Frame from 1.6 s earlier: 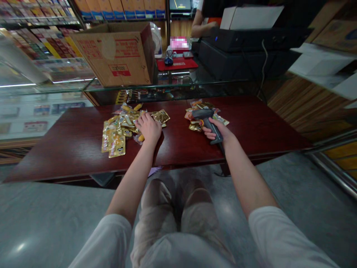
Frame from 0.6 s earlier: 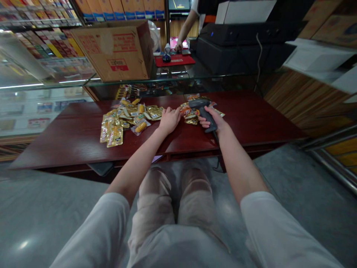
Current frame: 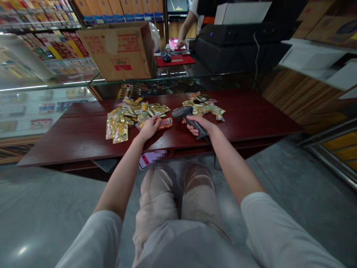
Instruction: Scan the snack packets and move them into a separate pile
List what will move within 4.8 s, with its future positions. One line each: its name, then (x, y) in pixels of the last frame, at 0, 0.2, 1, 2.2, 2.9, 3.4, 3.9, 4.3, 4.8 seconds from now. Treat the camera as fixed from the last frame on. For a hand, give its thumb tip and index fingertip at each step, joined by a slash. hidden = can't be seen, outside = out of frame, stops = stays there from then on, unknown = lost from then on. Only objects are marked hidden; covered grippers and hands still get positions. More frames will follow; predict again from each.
dark gray barcode scanner: (189, 118) (189, 119) (196, 114) (194, 115) (191, 117) (196, 113) (211, 112) (213, 112) (206, 114)
orange sausage snack packet: (165, 123) (165, 122) (145, 107) hidden hidden hidden hidden hidden hidden
orange sausage snack packet: hidden hidden (179, 110) (166, 107) (163, 110) (158, 106) (156, 117) (156, 117) hidden
gold foil snack packet: hidden hidden hidden hidden hidden hidden (189, 107) (187, 106) (171, 108)
left hand: (160, 119)/(161, 122) (159, 118)/(160, 123) (155, 116)/(154, 113) (169, 110)/(168, 106) (165, 107)/(164, 109) (162, 110)/(160, 106) (178, 109)/(175, 104) (192, 113)/(182, 106) (171, 111)/(170, 103)
right hand: (184, 115)/(184, 122) (184, 117)/(185, 123) (191, 109)/(191, 117) (191, 111)/(188, 118) (187, 115)/(186, 122) (191, 111)/(191, 117) (206, 109)/(205, 115) (209, 108)/(207, 114) (201, 113)/(202, 120)

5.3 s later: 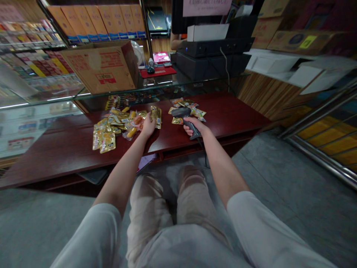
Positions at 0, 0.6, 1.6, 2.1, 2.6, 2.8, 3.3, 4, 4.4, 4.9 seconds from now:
dark gray barcode scanner: (186, 118) (188, 118) (199, 115) (198, 115) (183, 120) (181, 122) (183, 120) (186, 119) (209, 114) (208, 114)
gold foil snack packet: (156, 117) (141, 117) (135, 123) (135, 123) hidden hidden hidden hidden hidden hidden
gold foil snack packet: (177, 121) (177, 121) (178, 115) (160, 113) (146, 115) (147, 116) (151, 117) (152, 119) (142, 118) (134, 123)
left hand: (157, 118)/(154, 111) (148, 125)/(151, 121) (179, 120)/(174, 117) (163, 119)/(161, 113) (150, 119)/(146, 114) (150, 121)/(147, 117) (150, 122)/(149, 118) (151, 123)/(152, 116) (145, 122)/(147, 115) (182, 117)/(182, 110)
right hand: (181, 118)/(182, 123) (183, 114)/(185, 121) (195, 111)/(193, 117) (195, 112)/(193, 117) (178, 118)/(178, 123) (177, 119)/(177, 125) (179, 118)/(179, 124) (182, 117)/(180, 121) (204, 110)/(204, 116) (205, 109)/(206, 116)

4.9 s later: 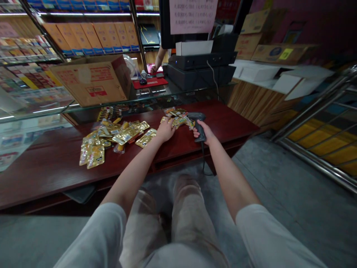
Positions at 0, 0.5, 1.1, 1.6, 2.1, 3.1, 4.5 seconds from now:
dark gray barcode scanner: (199, 123) (199, 124) (170, 131) (170, 133) (172, 132) hidden (179, 106)
gold foil snack packet: (169, 121) (166, 127) (150, 132) (151, 135) (141, 130) (136, 131) (137, 131)
left hand: (174, 127)/(174, 119) (168, 133)/(165, 130) (149, 138)/(150, 131) (151, 140)/(150, 133) (144, 138)/(142, 129) (143, 137)/(144, 136) (144, 137)/(143, 134)
right hand: (195, 118)/(197, 125) (195, 120)/(194, 125) (167, 130)/(167, 134) (165, 131)/(166, 137) (168, 129)/(168, 134) unknown

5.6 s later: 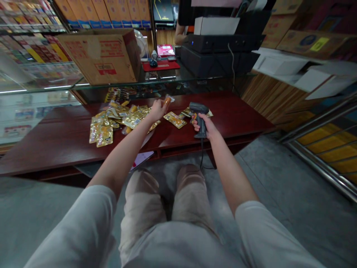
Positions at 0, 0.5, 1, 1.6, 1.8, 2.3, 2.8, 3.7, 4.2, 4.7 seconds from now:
dark gray barcode scanner: (200, 116) (178, 121) (179, 122) (183, 120) (192, 117) (196, 117) (195, 117) (195, 117) (194, 119) (190, 121)
gold foil snack packet: (153, 125) (153, 125) (153, 125) (153, 125) (153, 123) (147, 115) hidden hidden hidden hidden
small orange snack packet: (167, 102) (143, 120) (146, 123) (142, 116) (141, 117) (137, 119) (133, 121) stops
gold foil snack packet: (175, 120) (175, 120) (175, 120) (175, 120) (175, 120) (175, 120) (177, 121) (148, 110) (153, 121) (156, 122)
left hand: (166, 106)/(166, 108) (143, 112)/(147, 118) (145, 115)/(146, 130) (144, 122)/(145, 115) (147, 123)/(149, 116) (147, 119)/(148, 116) (173, 119)/(174, 111) (156, 116)/(154, 110) (151, 115)/(160, 121) (156, 116)/(164, 123)
right hand: (196, 112)/(195, 117) (173, 118)/(174, 123) (174, 120)/(174, 125) (178, 116)/(179, 121) (186, 113)/(186, 117) (191, 113)/(189, 118) (190, 112)/(188, 117) (190, 113)/(188, 118) (189, 116)/(187, 121) (184, 120)/(185, 125)

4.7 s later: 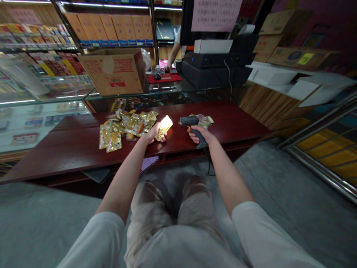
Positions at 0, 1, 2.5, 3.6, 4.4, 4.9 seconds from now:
dark gray barcode scanner: (194, 127) (198, 123) (188, 126) (203, 124) (209, 123) (204, 125)
gold foil snack packet: (163, 128) (150, 119) (149, 120) hidden hidden hidden
clear corn snack packet: hidden hidden (162, 123) (144, 125) (150, 128) (150, 128)
gold foil snack packet: (184, 122) (184, 122) (184, 122) (184, 122) (191, 119) (169, 126)
left hand: (162, 123)/(169, 130) (163, 125)/(158, 116) (160, 123)/(162, 123) (158, 129)/(157, 121) (189, 125)/(185, 120) (170, 129)/(169, 124)
right hand: (189, 126)/(189, 131) (194, 119)/(193, 124) (183, 123)/(182, 128) (198, 120)/(197, 125) (206, 116)/(203, 123) (198, 120)/(197, 127)

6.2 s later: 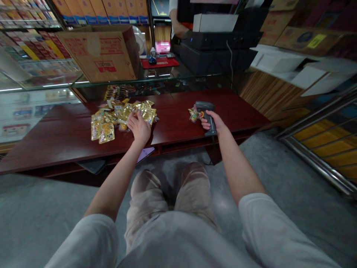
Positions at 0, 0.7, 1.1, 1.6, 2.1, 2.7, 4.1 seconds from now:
dark gray barcode scanner: (208, 114) (210, 112) (210, 112) (194, 115) (169, 121) (171, 121) hidden
clear corn snack packet: (194, 115) (194, 115) (194, 114) (163, 118) (143, 119) (145, 120) (153, 119)
left hand: (145, 123)/(139, 111) (178, 115)/(174, 112) (195, 117)/(190, 116) (163, 117)/(165, 115) (140, 114)/(147, 120) (147, 124)/(144, 116) (151, 111)/(149, 110)
right hand: (202, 109)/(202, 115) (206, 107)/(204, 113) (207, 107)/(205, 113) (189, 111)/(189, 117) (164, 118)/(164, 124) (166, 118)/(166, 125) unknown

